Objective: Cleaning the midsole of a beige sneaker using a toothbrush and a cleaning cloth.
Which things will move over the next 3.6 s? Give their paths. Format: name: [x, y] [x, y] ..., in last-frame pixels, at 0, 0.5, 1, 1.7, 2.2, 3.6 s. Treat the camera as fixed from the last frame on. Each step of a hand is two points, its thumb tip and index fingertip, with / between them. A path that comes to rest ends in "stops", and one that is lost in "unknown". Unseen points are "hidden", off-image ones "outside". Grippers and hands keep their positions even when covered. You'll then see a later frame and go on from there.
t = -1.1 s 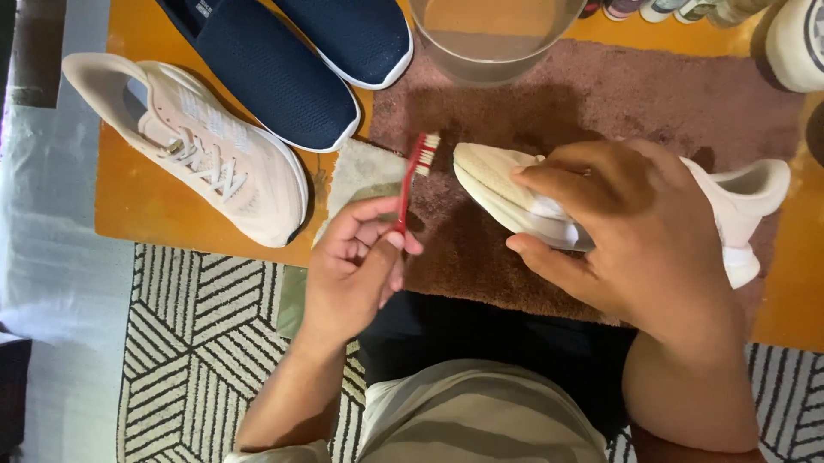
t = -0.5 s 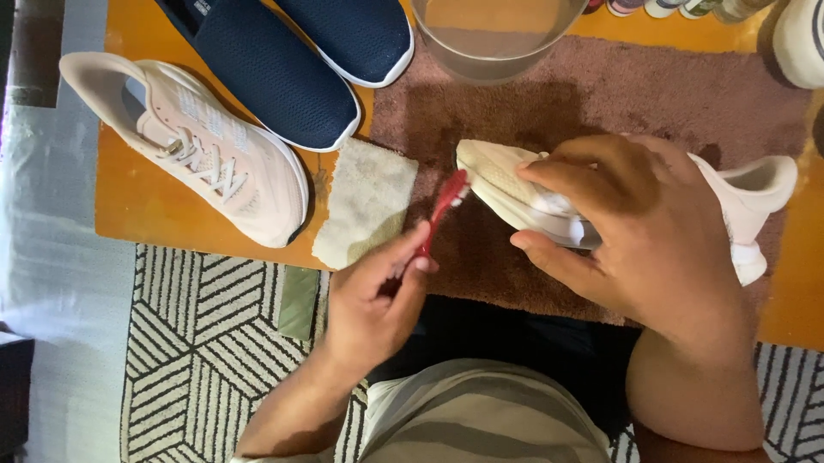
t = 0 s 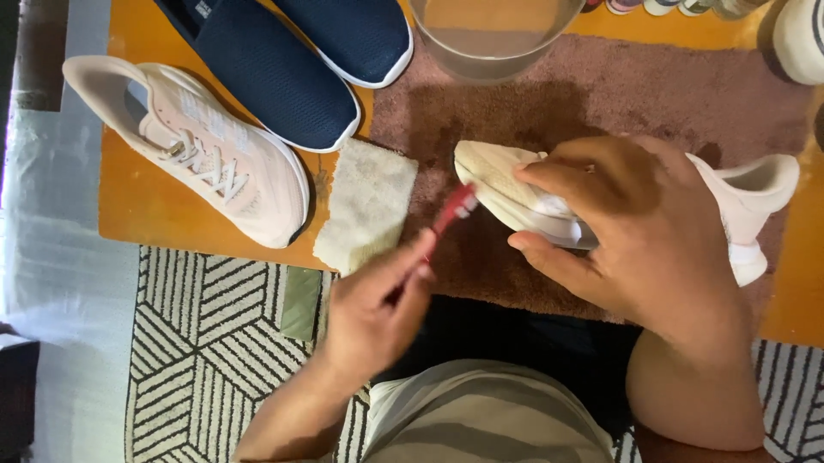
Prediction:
red toothbrush: [438, 230] [432, 223] [428, 214] [439, 220] [446, 226] [426, 207]
left hand: [420, 270]/[417, 232] [422, 264]/[420, 229] [419, 262]/[416, 227] [423, 266]/[423, 233] [426, 266]/[425, 233] [411, 253]/[412, 220]

